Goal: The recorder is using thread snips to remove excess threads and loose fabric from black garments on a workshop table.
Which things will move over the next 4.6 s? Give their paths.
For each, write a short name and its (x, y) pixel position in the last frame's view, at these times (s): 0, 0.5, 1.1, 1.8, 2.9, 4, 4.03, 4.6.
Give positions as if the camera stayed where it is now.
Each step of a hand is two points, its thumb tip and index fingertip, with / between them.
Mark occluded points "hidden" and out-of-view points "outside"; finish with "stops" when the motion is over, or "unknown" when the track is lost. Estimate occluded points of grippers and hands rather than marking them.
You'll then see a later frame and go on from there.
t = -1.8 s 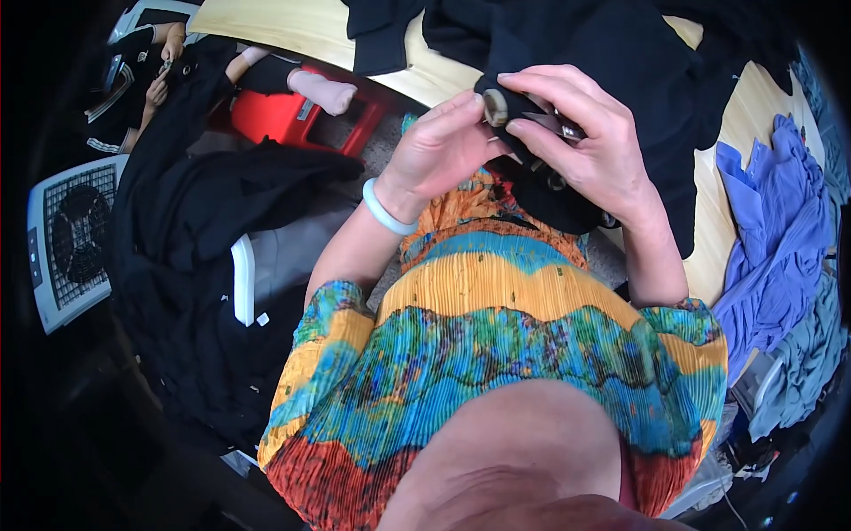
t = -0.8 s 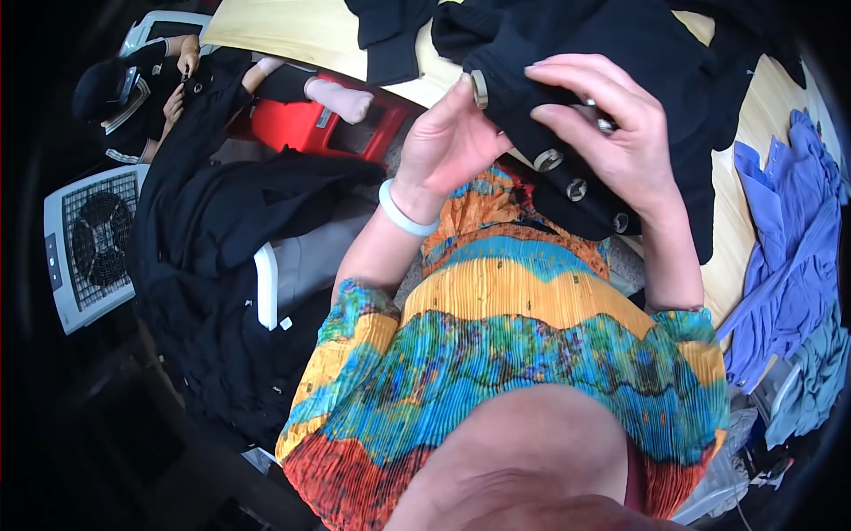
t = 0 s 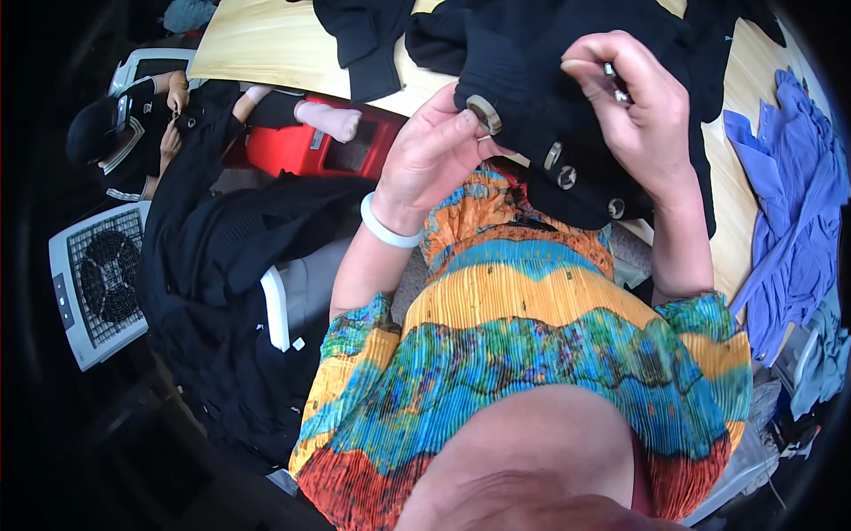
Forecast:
metal thread snips: (616, 84) (570, 151) (560, 144) (607, 67) (565, 21) (629, 66) (631, 71) (610, 117)
black buttoned cardigan: (578, 96) (580, 90) (571, 86) (573, 93) (565, 80) stops
left hand: (474, 108)/(494, 83) (477, 130)/(480, 87) (481, 139)/(479, 96) (463, 101)/(471, 71) (447, 69)/(486, 56) (463, 93)/(506, 70) (462, 94)/(505, 70) (495, 119)/(515, 82)
right hand: (579, 70)/(578, 54) (560, 166)/(568, 135) (546, 156)/(555, 132) (599, 85)/(597, 58) (519, 46)/(518, 7) (577, 59)/(583, 47) (572, 66)/(582, 49) (597, 93)/(589, 72)

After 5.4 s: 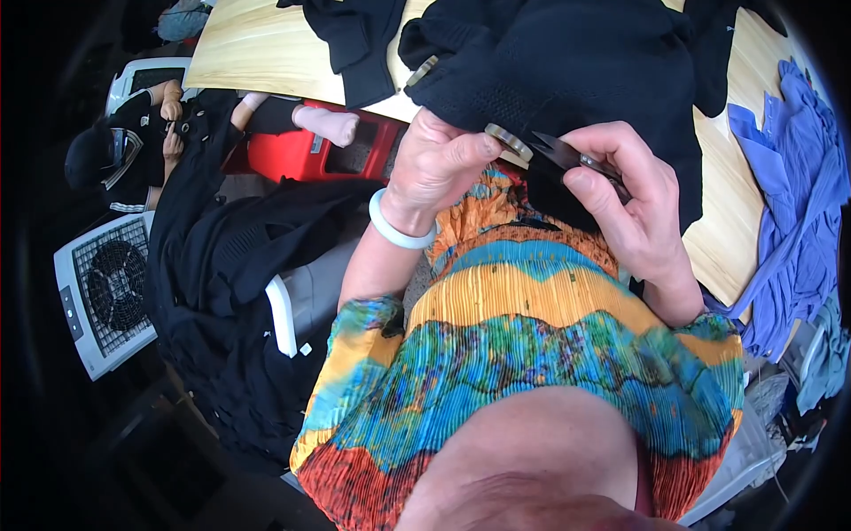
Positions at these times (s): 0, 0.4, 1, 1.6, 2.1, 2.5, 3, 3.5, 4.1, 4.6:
metal thread snips: (578, 159) (570, 158) (581, 119) (629, 38) (625, 36) (607, 41) (575, 101) (576, 114) (652, 156) (592, 163)
black buttoned cardigan: (572, 90) (566, 92) (565, 95) (570, 99) (570, 63) (566, 66) (573, 59) (582, 61) (588, 77) (584, 83)
left hand: (493, 144)/(504, 76) (497, 144)/(507, 90) (479, 132)/(494, 82) (462, 92)/(487, 57) outside (484, 56)/(520, 54) (499, 81)/(526, 73) (517, 110)/(532, 104) (514, 136)/(531, 102) (516, 137)/(533, 107)
right hand: (565, 176)/(572, 147) (559, 172)/(564, 151) (572, 132)/(574, 117) (586, 48)/(585, 19) (569, 63)/(569, 9) (575, 48)/(575, 4) (566, 98)/(561, 79) (583, 106)/(583, 91) (639, 162)/(641, 120) (572, 178)/(580, 150)

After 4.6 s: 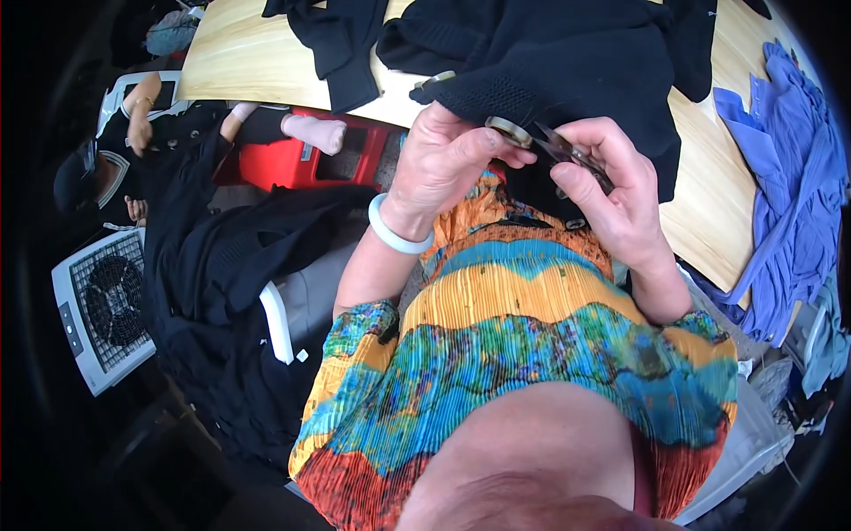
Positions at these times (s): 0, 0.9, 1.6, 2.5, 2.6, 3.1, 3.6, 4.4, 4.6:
metal thread snips: (572, 153) (564, 143) (559, 137) (538, 142) (551, 118) (576, 99) (554, 134) (593, 104) (572, 129)
black buttoned cardigan: (558, 73) (555, 77) (557, 76) (559, 73) (554, 72) (539, 78) (549, 76) (548, 79) (544, 71)
left hand: (493, 131)/(509, 101) (492, 132)/(507, 97) (476, 124)/(495, 89) (478, 122)/(501, 95) (471, 116)/(495, 88) (452, 103)/(489, 76) (469, 127)/(490, 75) (436, 92)/(468, 59) (403, 49)/(446, 26)
right hand: (552, 170)/(559, 141) (542, 157)/(548, 137) (535, 148)/(546, 125) (537, 131)/(526, 94) (544, 103)/(534, 81) (539, 116)/(561, 59) (532, 151)/(546, 112) (557, 115)/(575, 67) (553, 141)/(556, 70)

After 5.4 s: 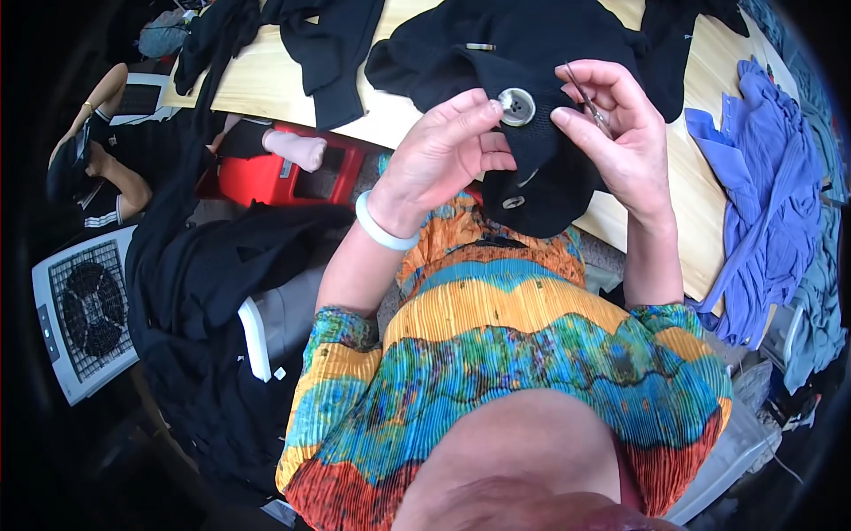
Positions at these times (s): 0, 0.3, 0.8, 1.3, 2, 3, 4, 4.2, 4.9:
metal thread snips: (590, 106) (608, 113) (548, 147) (641, 139) (553, 182) (585, 141) (612, 41) (605, 37) (557, 127)
black buttoned cardigan: (539, 82) (535, 90) (539, 79) (550, 94) (552, 122) (537, 112) (542, 88) (540, 88) (548, 77)
left hand: (488, 95)/(516, 99) (470, 110)/(509, 94) (491, 124)/(512, 107) (496, 148)/(516, 116) (480, 166)/(506, 121) (458, 128)/(497, 106) (528, 132)/(531, 96) (512, 124)/(524, 101) (489, 109)/(514, 102)
right hand: (560, 112)/(566, 68) (562, 123)/(570, 77) (549, 136)/(546, 120) (611, 144)/(628, 105) (532, 197)/(551, 166) (555, 149)/(573, 125) (592, 86)/(617, 54) (570, 65)/(583, 26) (544, 123)/(541, 99)

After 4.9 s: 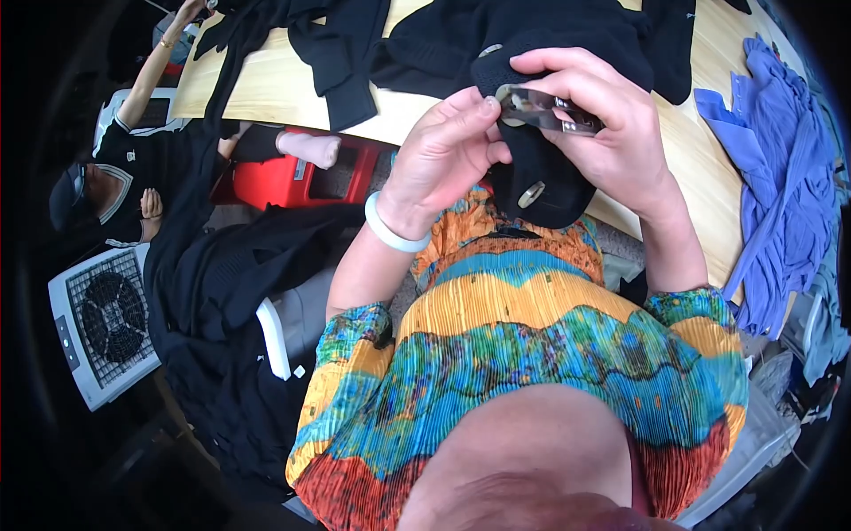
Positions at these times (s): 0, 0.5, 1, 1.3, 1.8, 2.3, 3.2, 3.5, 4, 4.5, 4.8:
metal thread snips: (552, 113) (622, 115) (567, 149) (582, 105) (597, 132) (563, 152) (577, 164) (574, 154) (571, 145) (563, 141) (564, 140)
black buttoned cardigan: (539, 64) (533, 92) (530, 85) (545, 81) (534, 78) (538, 75) (551, 73) stops
left hand: (484, 100)/(509, 91) (462, 139)/(498, 88) (446, 80)/(476, 57) (467, 92)/(502, 89) (478, 125)/(500, 118) (503, 127)/(519, 128) (477, 118)/(501, 91) (483, 122)/(505, 95) (492, 124)/(510, 102) (471, 116)/(493, 94) (477, 115)/(497, 94)
right hand: (539, 110)/(533, 86) (582, 107)/(580, 95) (540, 163)/(543, 109) (542, 124)/(542, 86) (542, 147)/(542, 89) (570, 133)/(561, 118) (560, 179)/(570, 149) (560, 166)/(568, 144) (552, 154)/(560, 136) (544, 152)/(555, 133) (546, 150)/(557, 130)

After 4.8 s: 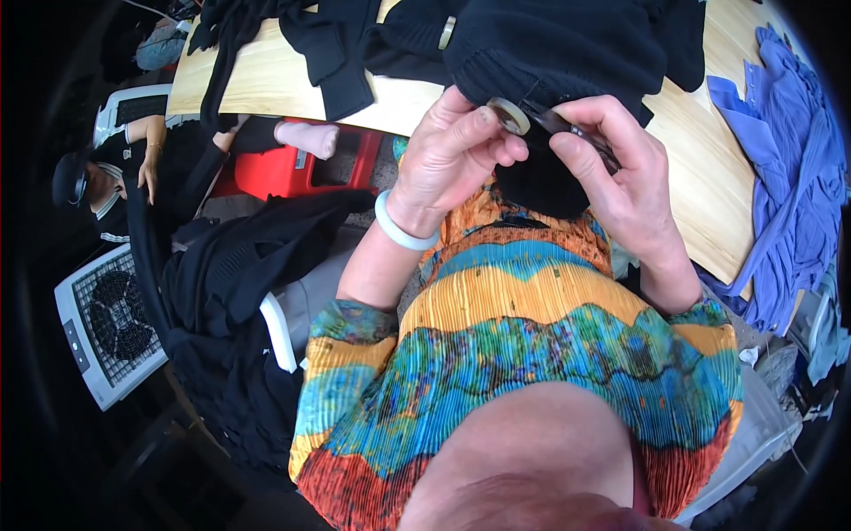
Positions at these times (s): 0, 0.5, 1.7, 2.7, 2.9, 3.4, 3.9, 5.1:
metal thread snips: (572, 131) (571, 129) (567, 125) (558, 126) (560, 125) (553, 121) (552, 119) (562, 102)
left hand: (475, 105)/(497, 81) (479, 106)/(500, 83) (475, 102)/(497, 82) (463, 103)/(484, 78) (472, 109)/(492, 84) (465, 104)/(487, 84) (463, 101)/(485, 83) (439, 97)/(461, 78)
right hand: (552, 142)/(564, 121) (547, 138)/(560, 116) (539, 129)/(549, 110) (533, 131)/(548, 112) (532, 130)/(545, 109) (528, 127)/(539, 107) (524, 123)/(532, 110) (550, 115)/(552, 98)

